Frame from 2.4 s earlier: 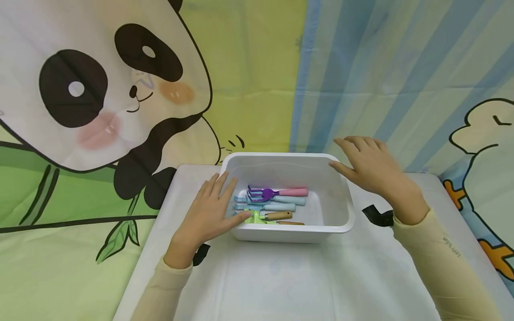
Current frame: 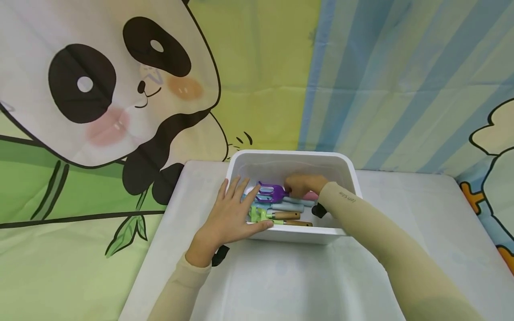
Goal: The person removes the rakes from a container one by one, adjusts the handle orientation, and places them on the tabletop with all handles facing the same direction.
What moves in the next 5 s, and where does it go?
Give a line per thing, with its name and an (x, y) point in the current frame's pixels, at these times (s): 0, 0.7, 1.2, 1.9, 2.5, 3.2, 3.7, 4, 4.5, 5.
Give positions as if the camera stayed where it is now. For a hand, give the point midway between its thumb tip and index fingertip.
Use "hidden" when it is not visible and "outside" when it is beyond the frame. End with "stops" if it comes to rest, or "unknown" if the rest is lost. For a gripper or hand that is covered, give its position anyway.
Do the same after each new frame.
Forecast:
purple rake with pink handle: (288, 193) (292, 188) (315, 178) (388, 186) (382, 216) (377, 222) (379, 216) stops
right hand: (290, 196) (293, 188) (315, 176) (381, 183) (377, 213) (372, 218) (381, 209) (381, 191) (357, 168) (309, 167)

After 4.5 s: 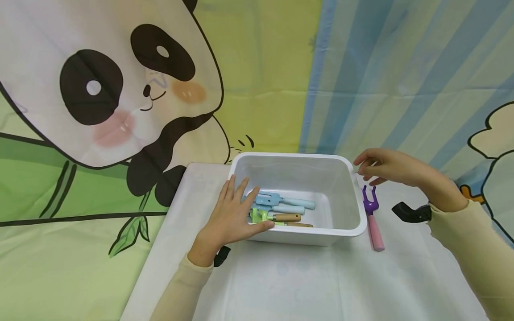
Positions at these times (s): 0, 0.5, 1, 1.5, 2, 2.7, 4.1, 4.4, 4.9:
light blue rake: (284, 201) (284, 201) (284, 201) (284, 201) (285, 199) (284, 200) (310, 171) (325, 166) (364, 171)
right hand: (356, 169) (309, 168) (280, 185) (280, 195) (285, 202) (288, 202) (312, 176) (327, 172) (365, 175)

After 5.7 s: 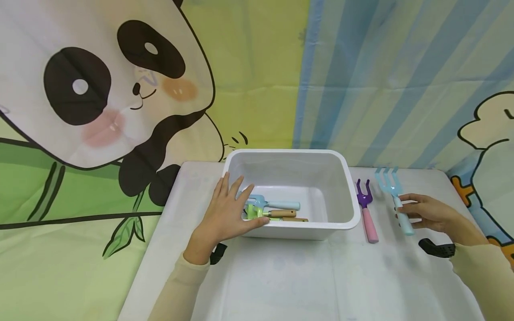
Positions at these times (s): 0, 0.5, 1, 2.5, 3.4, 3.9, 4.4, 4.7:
light blue rake: (397, 201) (393, 209) (392, 209) (377, 202) stops
right hand: (397, 205) (394, 215) (395, 214) (334, 162) (269, 179) (271, 196) (270, 205) (271, 203)

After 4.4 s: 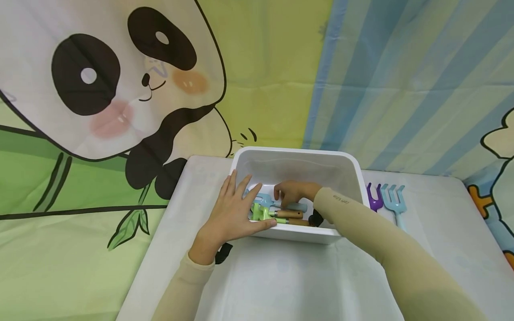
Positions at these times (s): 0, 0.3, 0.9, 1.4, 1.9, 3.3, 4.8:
light blue rake: (276, 203) (278, 201) (283, 195) (291, 195) (310, 188) (435, 215) (438, 242)
right hand: (277, 205) (278, 203) (283, 198) (292, 198) (309, 191) (425, 213) (434, 211)

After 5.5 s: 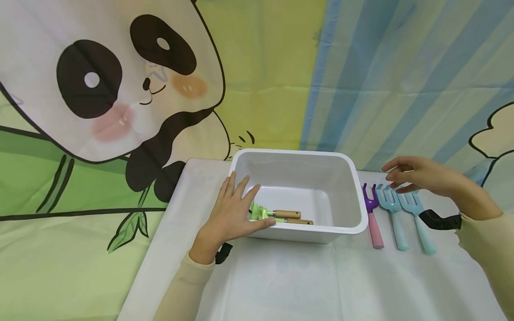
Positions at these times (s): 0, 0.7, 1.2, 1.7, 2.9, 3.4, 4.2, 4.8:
green rake with wooden handle: (275, 213) (275, 213) (275, 213) (275, 213) (281, 201) (284, 198) (294, 187) (319, 182)
right hand: (386, 174) (324, 170) (279, 189) (271, 202) (279, 205) (285, 204) (294, 193) (320, 190)

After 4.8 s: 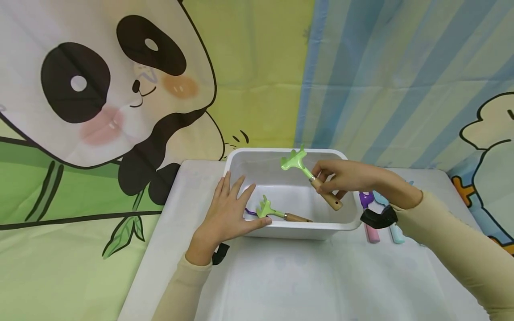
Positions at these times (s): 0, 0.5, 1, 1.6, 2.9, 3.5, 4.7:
green rake with wooden handle: (312, 179) (362, 199) (394, 234) (387, 272) (381, 274) stops
right hand: (315, 187) (363, 206) (392, 241) (387, 278) (383, 226) (336, 185) (280, 208)

